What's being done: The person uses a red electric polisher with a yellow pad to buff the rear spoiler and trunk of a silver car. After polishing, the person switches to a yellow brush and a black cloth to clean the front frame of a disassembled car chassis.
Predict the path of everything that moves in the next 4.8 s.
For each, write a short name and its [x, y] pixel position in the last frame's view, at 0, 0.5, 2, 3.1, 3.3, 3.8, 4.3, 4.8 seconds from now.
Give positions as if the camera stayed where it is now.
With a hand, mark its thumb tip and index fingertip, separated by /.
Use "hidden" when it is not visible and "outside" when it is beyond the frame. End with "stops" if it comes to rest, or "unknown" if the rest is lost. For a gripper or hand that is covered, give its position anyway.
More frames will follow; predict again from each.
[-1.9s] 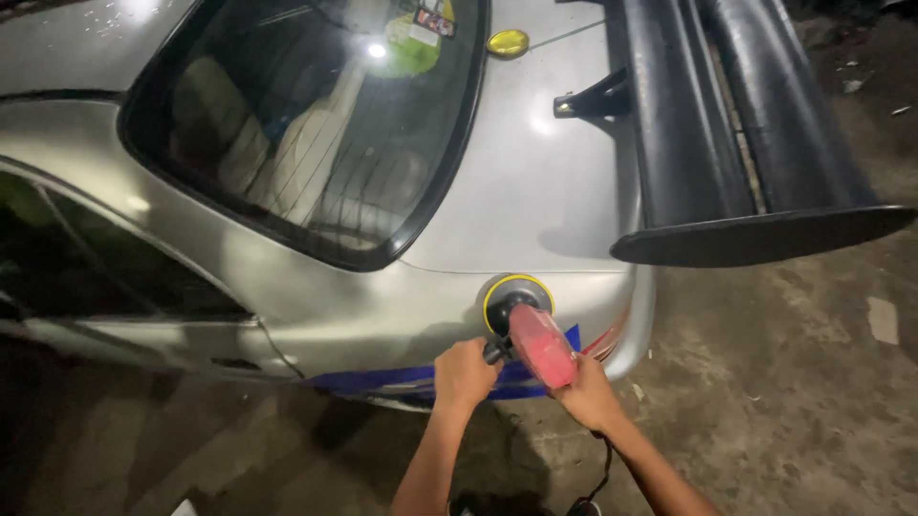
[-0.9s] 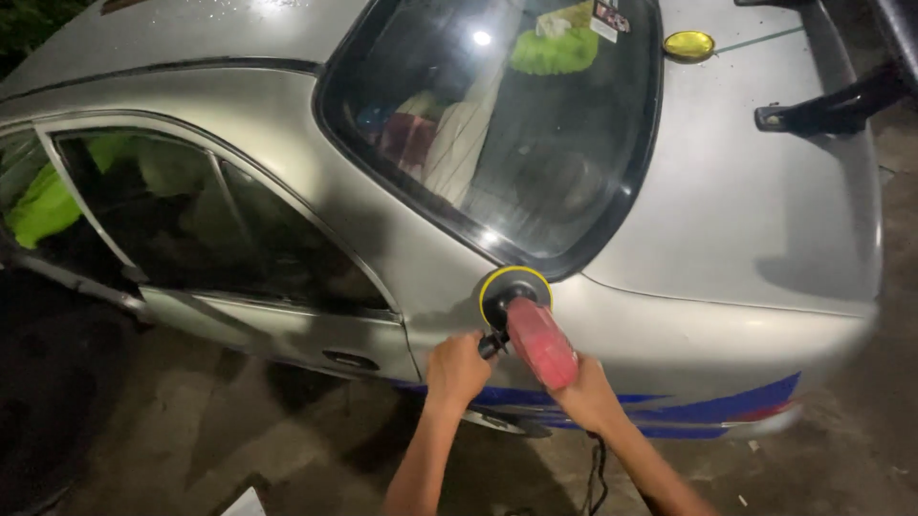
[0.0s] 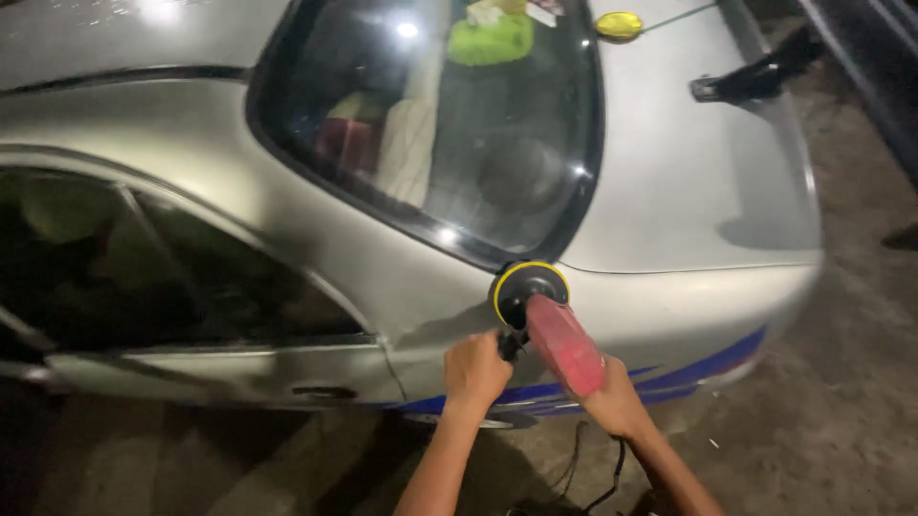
red electric polisher with yellow pad: [554, 331] [724, 320] [703, 318] [681, 325] [746, 322] [767, 327] [766, 304] [751, 287]
left hand: [497, 360]/[497, 358] [640, 343]/[640, 344] [644, 353]/[625, 350] [615, 347]/[610, 344] [660, 342]/[659, 344] [689, 356]/[690, 356] [693, 330]/[684, 327] [673, 307]/[665, 311]
right hand: [569, 378]/[571, 376] [716, 380]/[732, 379] [707, 371]/[719, 373] [685, 385]/[700, 385] [738, 385]/[756, 387] [767, 376]/[757, 371] [756, 358]/[753, 353] [742, 349]/[760, 347]

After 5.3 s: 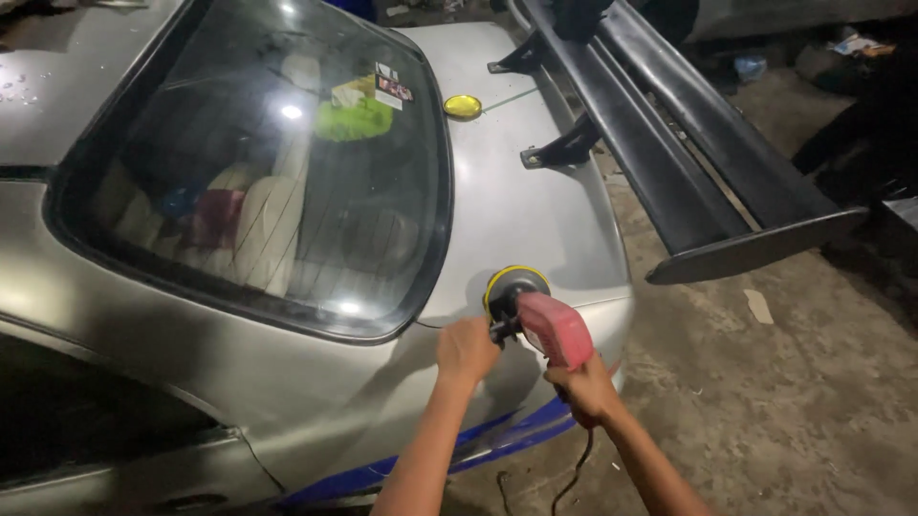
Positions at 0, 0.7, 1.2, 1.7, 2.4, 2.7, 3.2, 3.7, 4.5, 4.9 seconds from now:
red electric polisher with yellow pad: [545, 321] [539, 256] [541, 215] [521, 202] stops
left hand: [490, 340]/[485, 339] [531, 261]/[518, 271] [557, 201]/[525, 203] [537, 190]/[507, 199] [541, 218]/[520, 226] [549, 235]/[530, 228] [548, 303]/[535, 290] [643, 289]/[638, 269] [777, 130]/[759, 111] [705, 60]/[689, 49]
right hand: [550, 378]/[561, 373] [526, 293]/[519, 292] [539, 243]/[538, 244] [532, 226]/[548, 211] [533, 236]/[552, 213] [554, 264]/[582, 226] [608, 316]/[618, 287] [825, 288]/[826, 278] [833, 113]/[808, 102] [801, 20]/[788, 8]

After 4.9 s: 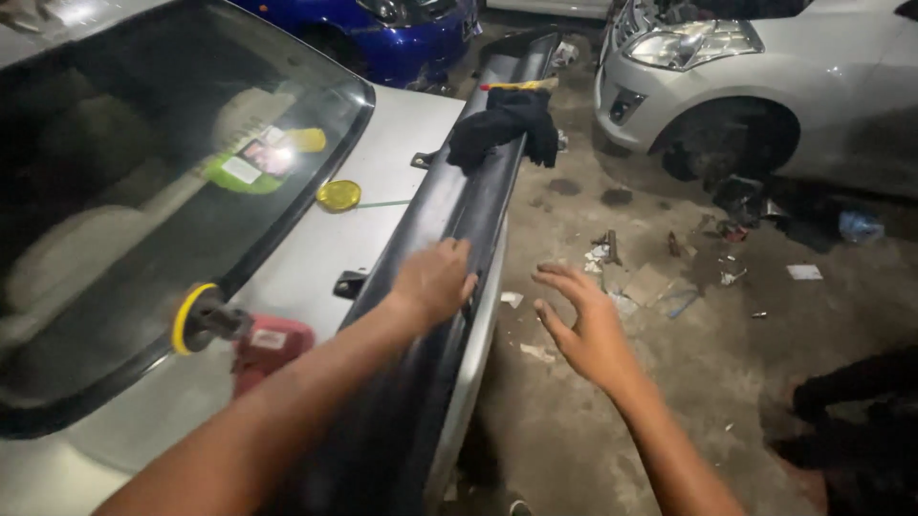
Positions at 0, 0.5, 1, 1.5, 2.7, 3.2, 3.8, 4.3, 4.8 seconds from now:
black cloth: [498, 133] [498, 133] [509, 153] [517, 144] outside outside outside outside [76, 508]
dark blue cloth: [519, 103] [519, 103] [521, 102] [526, 57] outside outside outside outside outside
yellow brush with red tip: [519, 86] [519, 86] [513, 102] [480, 38] outside outside outside [133, 419] [137, 416]
left hand: [474, 284]/[462, 263] [526, 170]/[507, 148] [550, 111]/[523, 105] [529, 94]/[507, 107] outside outside outside outside outside
right hand: [536, 304]/[531, 278] [573, 146]/[569, 131] [532, 95]/[528, 77] [526, 30]/[509, 17] outside outside outside outside/[69, 470] [50, 473]/[71, 453]

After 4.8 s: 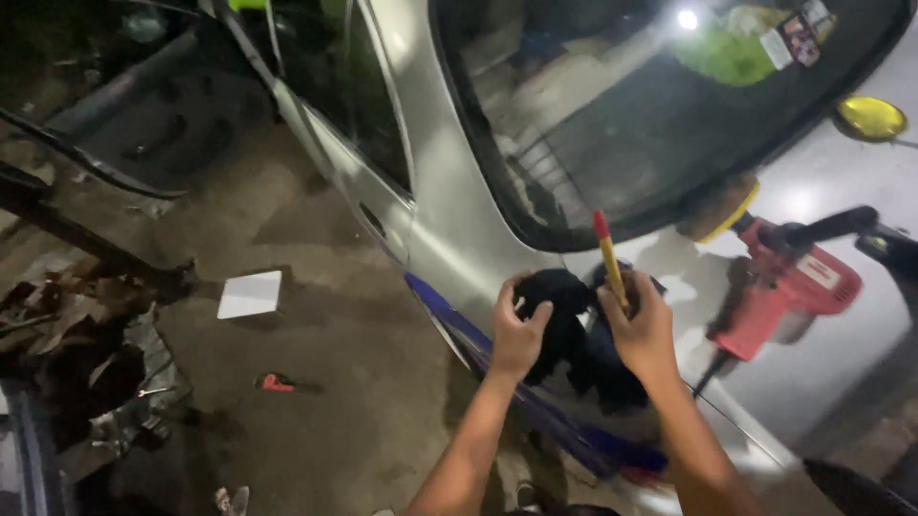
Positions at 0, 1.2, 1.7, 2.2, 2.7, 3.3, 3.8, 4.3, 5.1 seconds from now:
black cloth: [556, 318] [540, 267] [193, 361] [93, 385] [36, 333] outside outside [35, 335] outside
dark blue cloth: [611, 351] [624, 278] hidden hidden hidden hidden hidden hidden hidden
yellow brush with red tip: [611, 267] [598, 217] [229, 305] [134, 321] [35, 284] outside outside outside outside
left hand: [547, 297]/[533, 271] [534, 258]/[519, 229] [190, 362]/[163, 345] [78, 390]/[63, 389] [30, 339]/[12, 349] outside outside [28, 337]/[30, 357] outside
right hand: [603, 291]/[617, 281] [589, 239]/[581, 242] [224, 314]/[233, 315] [128, 332]/[136, 333] [35, 292]/[44, 293] outside outside outside outside

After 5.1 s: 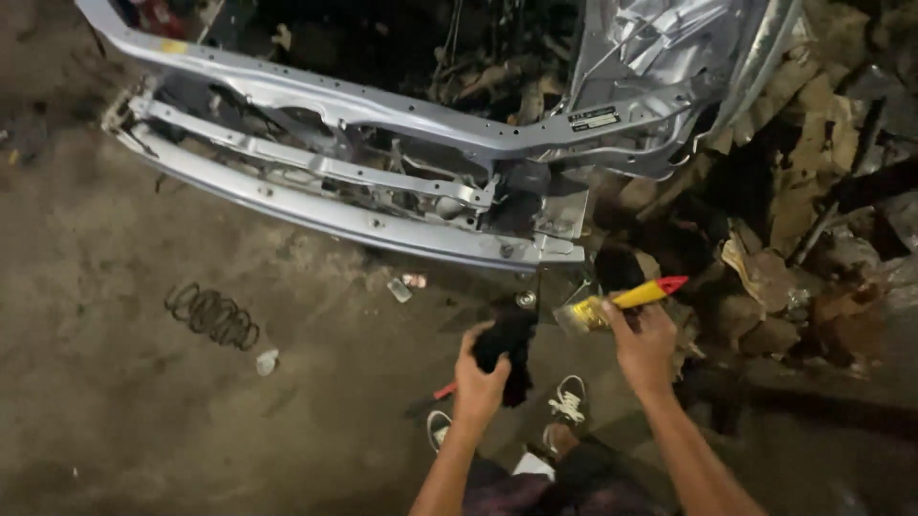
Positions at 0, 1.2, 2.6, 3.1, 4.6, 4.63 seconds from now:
black cloth: [506, 354] [398, 395] [304, 325] [292, 328] [391, 280] [393, 282]
yellow brush with red tip: [621, 302] [577, 388] [476, 361] [440, 317] [461, 247] [461, 248]
left hand: [501, 357]/[490, 325] [387, 380]/[377, 360] [292, 327]/[290, 309] [276, 333]/[274, 315] [387, 272]/[394, 264] [388, 273]/[395, 264]
right hand: [607, 306]/[611, 302] [567, 385]/[580, 384] [471, 359]/[477, 355] [432, 318]/[440, 316] [454, 239]/[456, 229] [454, 239]/[456, 231]

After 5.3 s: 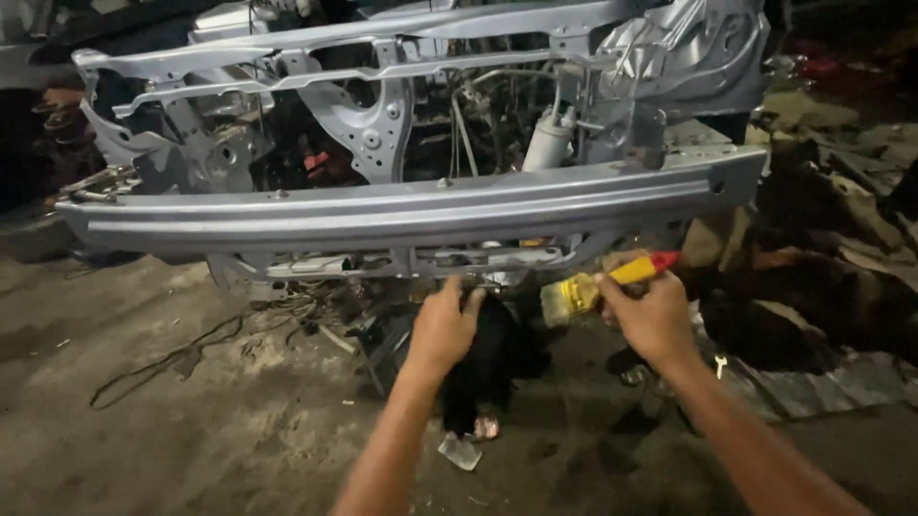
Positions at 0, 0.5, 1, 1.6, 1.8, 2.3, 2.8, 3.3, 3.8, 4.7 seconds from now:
black cloth: [483, 358] [429, 251] [440, 233] [481, 274] [465, 278] [477, 309] [452, 311] [393, 312] [428, 330] [444, 320]
yellow brush with red tip: [608, 282] [565, 212] [588, 186] [641, 180] [572, 197] [607, 195] [624, 199] [588, 229] [524, 259] [516, 262]
left hand: [480, 292]/[468, 283] [419, 231]/[404, 189] [434, 222]/[426, 172] [450, 261]/[473, 228] [450, 266]/[472, 232] [457, 296]/[478, 276] [425, 299]/[439, 264] [385, 283]/[397, 248] [430, 307]/[434, 287] [448, 304]/[442, 280]
right hand: [592, 278]/[610, 276] [565, 213]/[565, 200] [579, 184]/[582, 176] [627, 168]/[637, 170] [568, 199]/[567, 189] [597, 198]/[596, 188] [596, 193]/[607, 190] [568, 215]/[574, 215] [526, 255]/[529, 276] [517, 268]/[521, 264]

